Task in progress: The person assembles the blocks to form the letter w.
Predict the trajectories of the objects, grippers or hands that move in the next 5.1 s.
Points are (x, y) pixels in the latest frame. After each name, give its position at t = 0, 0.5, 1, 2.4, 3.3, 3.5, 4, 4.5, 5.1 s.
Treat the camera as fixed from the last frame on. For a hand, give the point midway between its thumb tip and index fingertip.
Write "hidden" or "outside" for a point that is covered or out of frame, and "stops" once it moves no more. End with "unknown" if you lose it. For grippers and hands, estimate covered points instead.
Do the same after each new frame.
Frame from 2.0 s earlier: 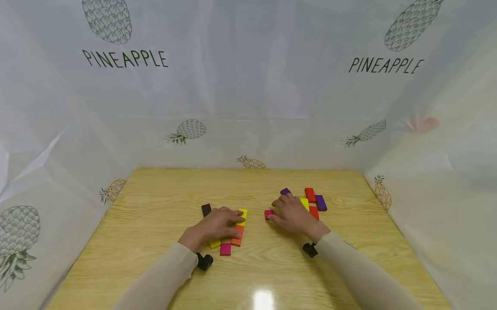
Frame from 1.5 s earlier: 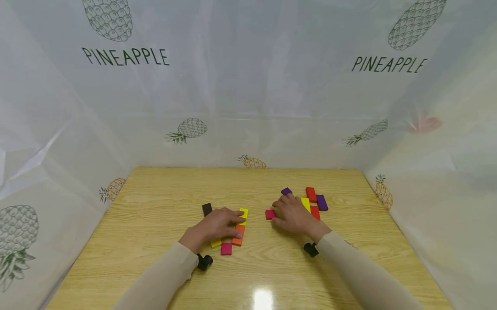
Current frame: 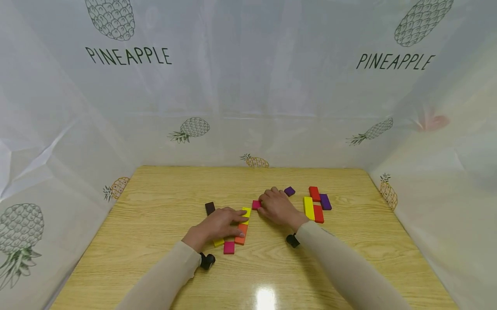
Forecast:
right hand: (260, 207) (258, 207) (258, 207) (271, 205) (311, 212) (319, 213) (322, 216) (324, 217) (320, 212)

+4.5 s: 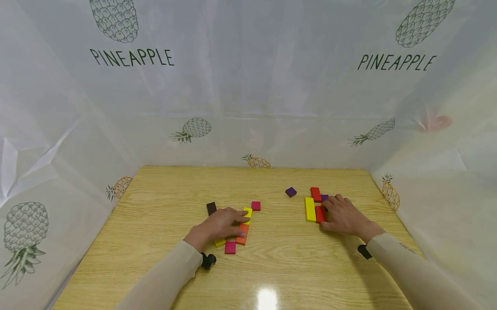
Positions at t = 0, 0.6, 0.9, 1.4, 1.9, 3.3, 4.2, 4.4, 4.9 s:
red rectangular block: (320, 214) (315, 210) (305, 206) (289, 210) (270, 218) (265, 218) stops
right hand: (326, 217) (322, 213) (311, 210) (294, 213) (274, 220) (267, 220) stops

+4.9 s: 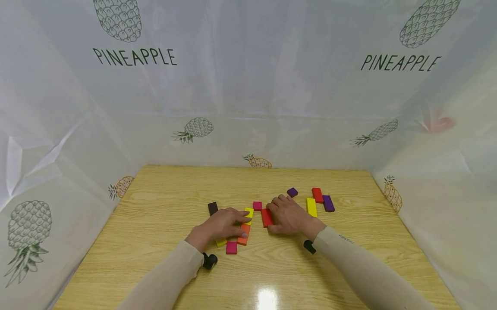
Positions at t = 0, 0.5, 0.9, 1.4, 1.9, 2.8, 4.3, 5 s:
purple rectangular block: (328, 203) (328, 203) (328, 203) (328, 203) (329, 204) (329, 206) (289, 225) (278, 239)
right hand: (269, 220) (273, 216) (293, 204) (324, 201) (332, 205) (334, 211) (295, 227) (282, 243)

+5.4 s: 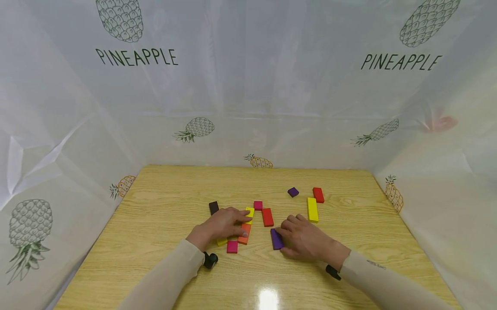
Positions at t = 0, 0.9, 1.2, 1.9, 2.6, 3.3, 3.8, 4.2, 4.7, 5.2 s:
right hand: (280, 243) (274, 241) (274, 240) (275, 239) (275, 240) (280, 239) (283, 237) (290, 228) (297, 227) (302, 219)

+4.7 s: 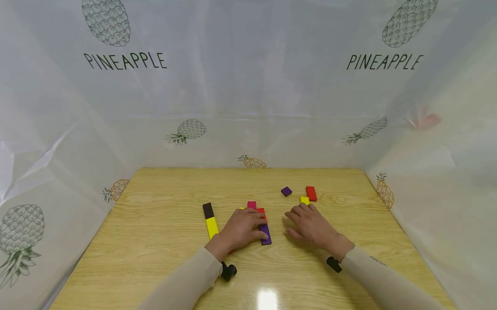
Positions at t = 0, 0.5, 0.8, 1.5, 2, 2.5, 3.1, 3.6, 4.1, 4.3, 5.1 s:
small purple square block: (287, 191) (287, 191) (287, 191) (285, 191) (286, 193) (285, 197) (283, 216) (280, 233) (278, 243) (277, 246) (277, 248)
right hand: (288, 226) (294, 218) (298, 208) (290, 194) (292, 195) (292, 200) (290, 219) (287, 235) (283, 247) (282, 250) (281, 251)

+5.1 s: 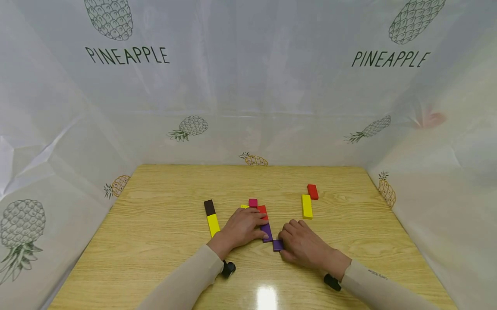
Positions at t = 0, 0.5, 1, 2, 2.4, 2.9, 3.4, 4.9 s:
long yellow block: (307, 207) (307, 207) (307, 207) (307, 207) (307, 207) (305, 205) (304, 210) (285, 225)
right hand: (283, 249) (282, 249) (282, 249) (301, 217) (311, 208) (308, 208) (311, 215) (293, 231)

